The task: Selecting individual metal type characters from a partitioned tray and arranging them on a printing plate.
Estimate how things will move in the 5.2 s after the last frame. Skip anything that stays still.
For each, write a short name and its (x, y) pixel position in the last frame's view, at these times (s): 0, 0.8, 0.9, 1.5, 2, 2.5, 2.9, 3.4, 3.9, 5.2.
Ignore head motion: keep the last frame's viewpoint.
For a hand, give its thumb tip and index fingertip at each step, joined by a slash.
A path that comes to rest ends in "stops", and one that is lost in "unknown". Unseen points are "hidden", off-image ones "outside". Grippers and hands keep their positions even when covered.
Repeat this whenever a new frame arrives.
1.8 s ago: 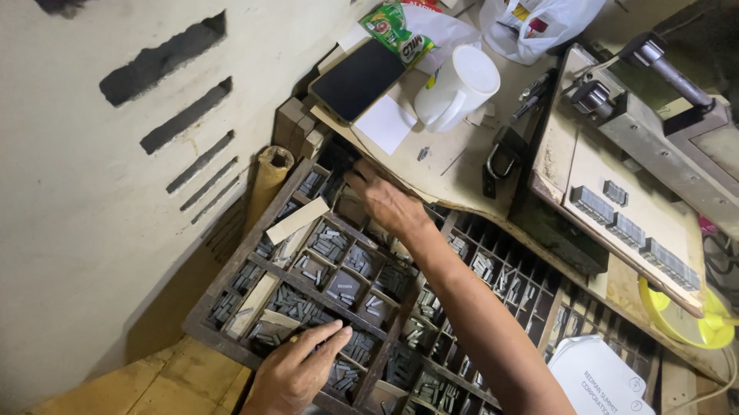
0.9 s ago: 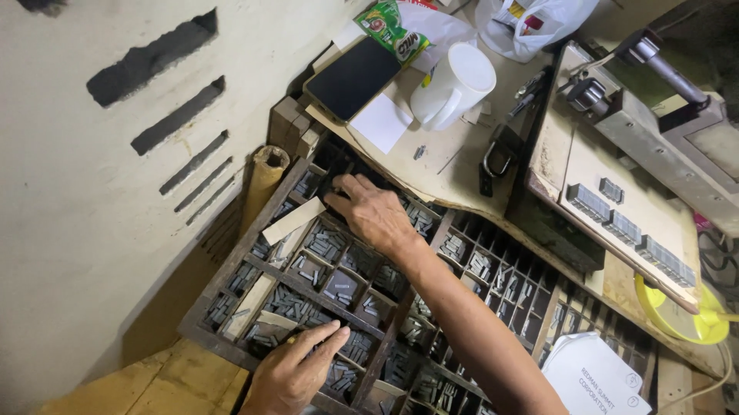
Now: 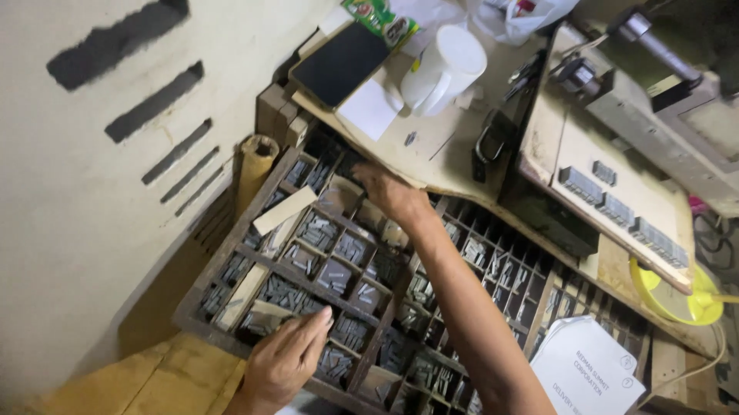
short row of metal type: hidden hidden hidden outside outside outside outside outside hidden (421, 391)
small metal type piece: hidden (404, 350) (417, 367) outside outside outside outside hidden hidden hidden
left hand: (329, 337)/(324, 312) (338, 343)/(348, 343) (359, 355)/(367, 358) outside outside outside outside outside (423, 383)/(427, 373) (422, 391)/(434, 371)
right hand: (359, 169)/(358, 165) (413, 358)/(411, 350) (423, 376)/(422, 364) outside outside outside outside outside outside outside

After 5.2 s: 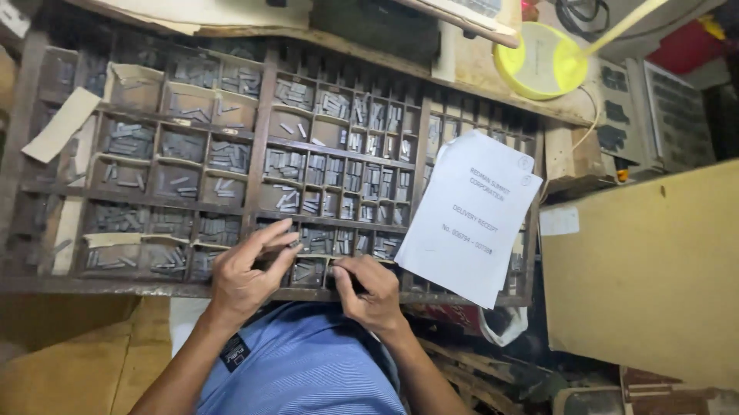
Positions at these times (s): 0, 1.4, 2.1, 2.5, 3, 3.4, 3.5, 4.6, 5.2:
short row of metal type: (289, 243) hidden (293, 282) (301, 282) (307, 279) hidden hidden (199, 233) (200, 236)
left hand: (294, 244)/(293, 220) (204, 225)/(204, 217) (293, 281)/(296, 266) (301, 281)/(307, 258) (303, 290)/(309, 268) (274, 256)/(283, 245) (267, 249)/(276, 243) (212, 238)/(207, 228) (209, 238)/(204, 226)
right hand: (334, 269)/(329, 266) (271, 242)/(273, 229) (320, 268)/(313, 267) (319, 271)/(314, 272) (312, 284)/(314, 263) (346, 266)/(343, 257) (348, 267)/(343, 261) (310, 190)/(307, 184) (298, 187)/(294, 182)

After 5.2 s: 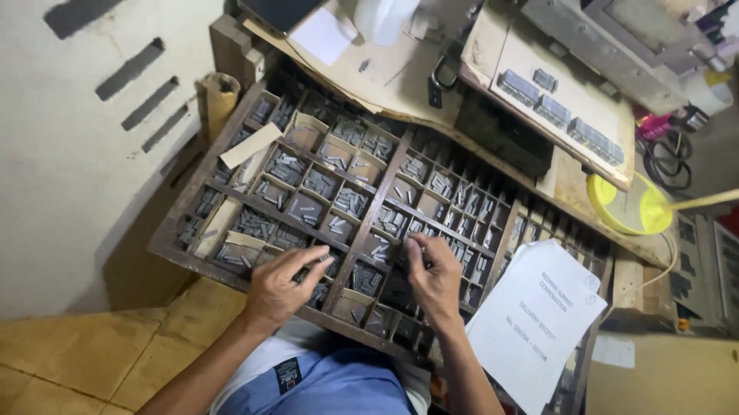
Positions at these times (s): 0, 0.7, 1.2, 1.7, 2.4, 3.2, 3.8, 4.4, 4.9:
sliding printing plate with type blocks: (552, 92) (552, 92) (552, 92) (552, 92) (552, 92) (552, 92) (561, 98) (534, 124) (534, 124)
short row of metal type: (322, 258) (323, 254) (361, 282) (379, 297) (388, 310) hidden hidden hidden (361, 285)
small metal type piece: hidden hidden (382, 281) (398, 294) (398, 309) hidden hidden hidden hidden
left hand: (326, 261)/(329, 251) (327, 256)/(332, 245) (364, 285)/(368, 276) (383, 300)/(389, 280) (388, 314)/(397, 296) unknown
right hand: (409, 242)/(406, 237) (323, 191)/(325, 185) (384, 284)/(386, 272) (403, 296)/(401, 290) (406, 306)/(403, 303) (658, 189)/(608, 180) (629, 162)/(613, 157) (594, 243)/(539, 239) (420, 318)/(420, 300)

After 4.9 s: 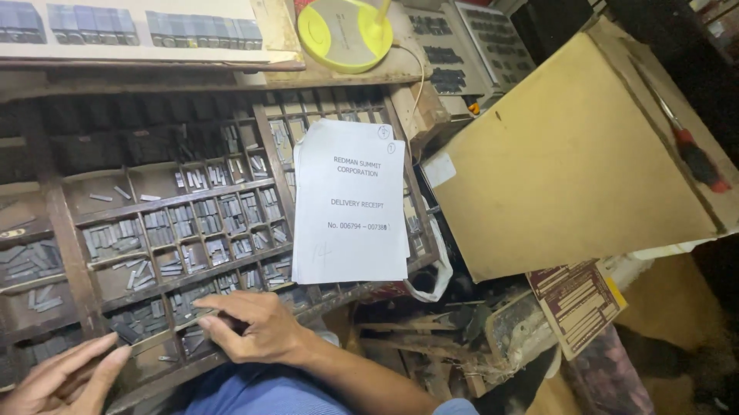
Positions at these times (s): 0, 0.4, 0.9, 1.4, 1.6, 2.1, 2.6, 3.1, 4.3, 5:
short row of metal type: (119, 344) (94, 364) (59, 392) (40, 398) hidden hidden hidden (195, 336) (221, 350) hidden
small metal type piece: hidden hidden hidden hidden hidden hidden (257, 208) (265, 293) (229, 345) hidden
left hand: (127, 349)/(116, 331) (82, 373)/(84, 362) (82, 397)/(52, 385) (57, 399)/(39, 393) (55, 393)/(37, 389) (63, 383)/(47, 377) (62, 386)/(38, 378) (208, 346)/(190, 327) (232, 351)/(217, 321) (189, 337)/(177, 322)
right hand: (204, 324)/(196, 304) (198, 330)/(191, 315) (199, 312)/(191, 302) (221, 298)/(215, 290) (260, 253)/(254, 242) (245, 206)/(246, 204) (256, 220)/(251, 213) (270, 302)/(267, 278) (230, 352)/(221, 339) (274, 243)/(266, 234)

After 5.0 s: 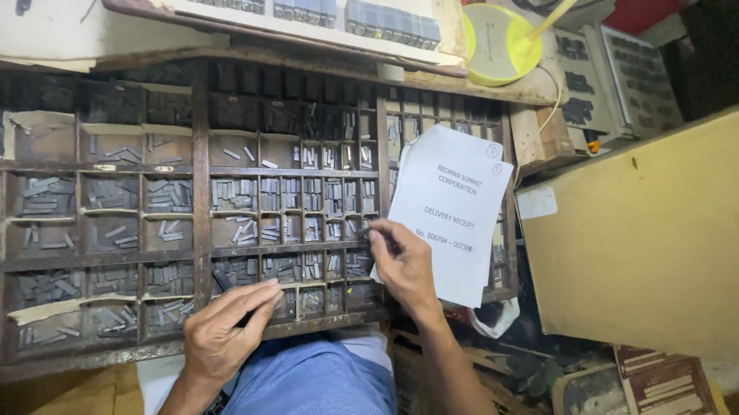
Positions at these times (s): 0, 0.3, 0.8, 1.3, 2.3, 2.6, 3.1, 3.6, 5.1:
short row of metal type: hidden hidden hidden hidden (327, 292) (337, 296) (327, 303) (327, 307) (331, 308)
small metal type piece: hidden hidden hidden hidden (371, 266) (354, 282) (339, 298) (337, 303) hidden
left hand: (281, 303)/(276, 287) (283, 298)/(280, 285) (284, 296)/(282, 283) (279, 296)/(277, 283) (332, 304)/(324, 286) (340, 299)/(338, 283) (333, 308)/(326, 285) (334, 313)/(326, 288) (330, 314)/(335, 294)
right hand: (372, 237)/(366, 226) (370, 249)/(363, 241) (344, 221)/(339, 211) (354, 202)/(347, 198) (380, 266)/(376, 259) (365, 283)/(358, 275) (354, 303)/(337, 295) (345, 306)/(335, 303) (346, 311)/(340, 309)

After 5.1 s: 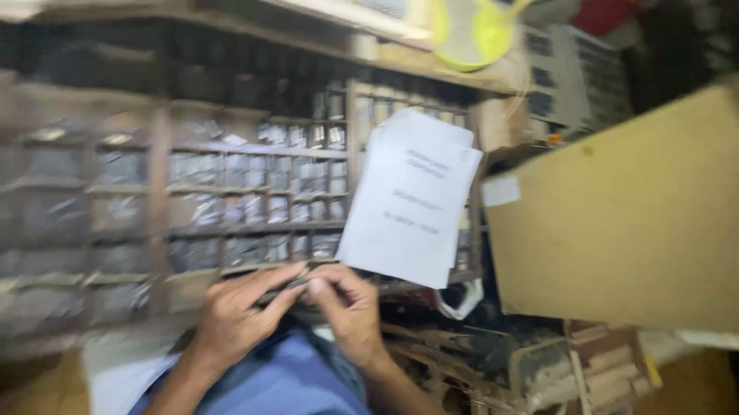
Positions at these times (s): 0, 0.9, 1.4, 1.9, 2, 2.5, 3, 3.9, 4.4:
short row of metal type: (298, 281) hidden hidden hidden hidden hidden hidden (195, 293) (200, 285)
left hand: (298, 287)/(302, 267) (295, 291)/(307, 265) (186, 274)/(192, 253) (113, 283)/(122, 265) (108, 286)/(119, 265) (118, 283)/(124, 262) (126, 279)/(119, 260) (197, 290)/(197, 272) (210, 287)/(201, 263)
right hand: (313, 283)/(307, 282) (308, 289)/(319, 275) (226, 244)/(226, 232) (50, 153)/(53, 148) (40, 163)/(57, 149) (83, 81)/(81, 82) (35, 77)/(39, 70) (224, 270)/(223, 272) (225, 278)/(214, 279)

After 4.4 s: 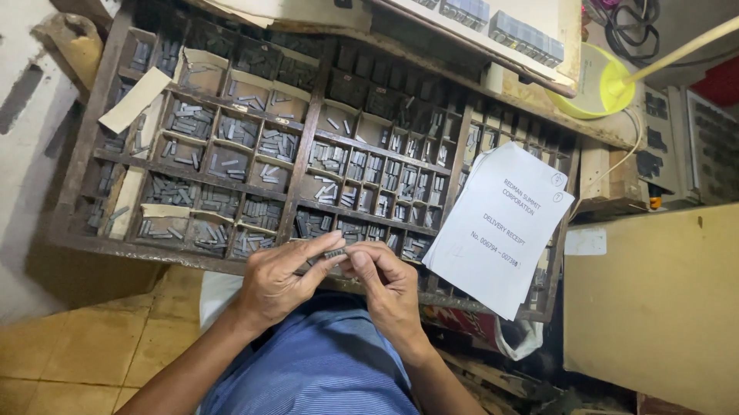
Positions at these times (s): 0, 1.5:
left hand: (338, 256)/(342, 234) (348, 268)/(348, 237)
right hand: (353, 252)/(342, 251) (360, 265)/(349, 261)

